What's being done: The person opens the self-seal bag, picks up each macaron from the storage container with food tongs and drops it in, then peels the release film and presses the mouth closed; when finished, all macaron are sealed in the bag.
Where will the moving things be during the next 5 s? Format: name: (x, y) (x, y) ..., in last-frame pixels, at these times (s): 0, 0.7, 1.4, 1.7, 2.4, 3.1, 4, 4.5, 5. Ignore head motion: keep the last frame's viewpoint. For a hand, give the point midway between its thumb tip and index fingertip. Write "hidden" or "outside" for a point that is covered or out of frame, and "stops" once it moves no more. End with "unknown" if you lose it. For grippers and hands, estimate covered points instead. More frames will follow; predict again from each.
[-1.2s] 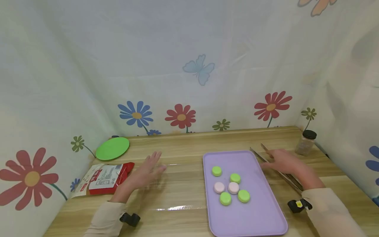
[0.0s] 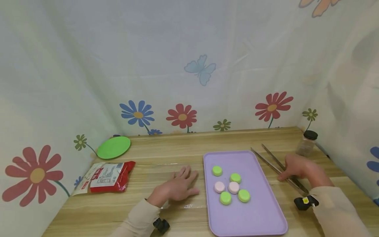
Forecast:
metal food tongs: (281, 170) (281, 169) (277, 159) (266, 156) (250, 165) (231, 168) (207, 167) (200, 167) (200, 167)
clear self-seal bag: (175, 186) (175, 184) (175, 181) (175, 180) (175, 179) (174, 179) stops
green macaron: (217, 170) (217, 170) (217, 170) (217, 170) (217, 170) (199, 173) (176, 168) (170, 170) (170, 170)
left hand: (194, 178) (194, 176) (192, 169) (193, 168) unknown
right hand: (277, 174) (277, 174) (279, 166) (267, 159) (252, 165) (235, 168) (211, 167) (205, 167) (203, 166)

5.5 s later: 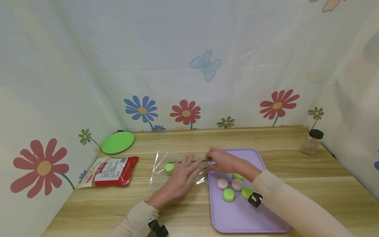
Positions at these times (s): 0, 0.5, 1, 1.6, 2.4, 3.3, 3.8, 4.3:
metal food tongs: (200, 164) (204, 170) (215, 176) (241, 167) (275, 170) (256, 164) (234, 168) (213, 170)
green macaron: (238, 176) (238, 176) (238, 176) (238, 176) (238, 176) (223, 166) (200, 170) hidden
right hand: (203, 164) (211, 170) (220, 174) (251, 168) (281, 169) (262, 165) (237, 167) (218, 169)

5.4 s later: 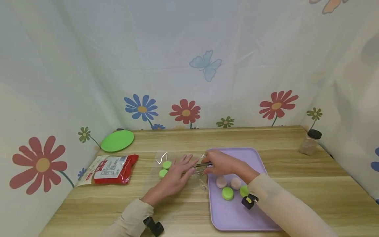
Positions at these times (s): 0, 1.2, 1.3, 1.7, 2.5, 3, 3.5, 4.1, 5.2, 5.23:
metal food tongs: (198, 168) (204, 167) (209, 168) (219, 168) (253, 170) (248, 170) (247, 163) (218, 167) (196, 172) (196, 172)
pink macaron: (221, 182) (221, 182) (221, 182) (221, 182) (221, 182) (222, 181) (218, 169) (192, 174) (158, 180) (158, 180)
right hand: (199, 169) (208, 167) (212, 168) (226, 169) (258, 168) (256, 168) (252, 160) (226, 165) (196, 174) (196, 174)

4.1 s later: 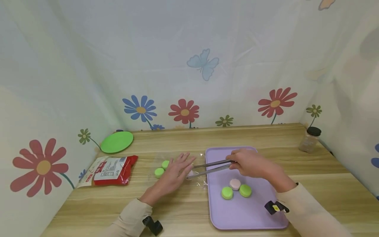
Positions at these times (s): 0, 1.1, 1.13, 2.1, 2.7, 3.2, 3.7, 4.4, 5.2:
metal food tongs: (217, 166) (194, 172) (195, 172) (199, 173) (216, 169) (236, 163) (256, 166) (271, 178) (255, 164)
pink macaron: (191, 173) (157, 180) stops
green macaron: (245, 190) (245, 190) (245, 190) (245, 190) (245, 190) (245, 190) (245, 190) (246, 190) (225, 170)
right hand: (224, 164) (195, 173) (195, 173) (201, 174) (221, 171) (237, 163) (257, 164) (275, 172) (258, 163)

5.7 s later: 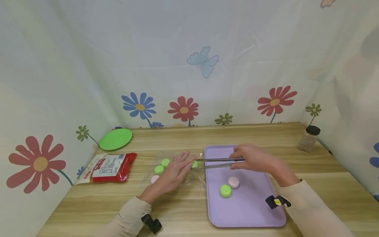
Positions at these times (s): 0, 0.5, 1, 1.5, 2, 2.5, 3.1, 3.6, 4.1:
metal food tongs: (225, 163) (206, 161) (203, 157) (203, 158) (217, 160) (237, 158) (261, 166) (262, 173) (254, 161)
green macaron: (194, 164) (184, 159) (175, 155) stops
pink macaron: (234, 182) (234, 182) (234, 182) (234, 182) (234, 182) (234, 182) (234, 182) (234, 182) (222, 165)
right hand: (226, 164) (210, 164) (204, 161) (204, 162) (218, 164) (242, 160) (266, 166) (266, 170) (257, 162)

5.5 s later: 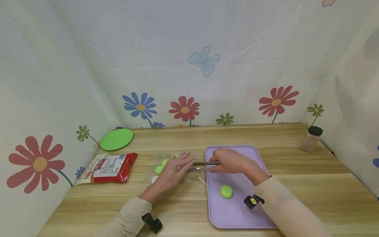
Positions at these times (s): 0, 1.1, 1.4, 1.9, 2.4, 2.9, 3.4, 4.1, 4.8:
metal food tongs: (203, 167) (215, 163) (227, 171) (240, 177) (252, 179) (256, 179) (257, 172) (243, 167) (232, 167)
green macaron: (226, 192) (226, 192) (226, 192) (226, 192) (226, 192) (227, 191) (226, 180) (212, 170) (201, 170)
right hand: (207, 169) (217, 166) (229, 171) (246, 176) (258, 176) (261, 176) (260, 170) (248, 168) (234, 168)

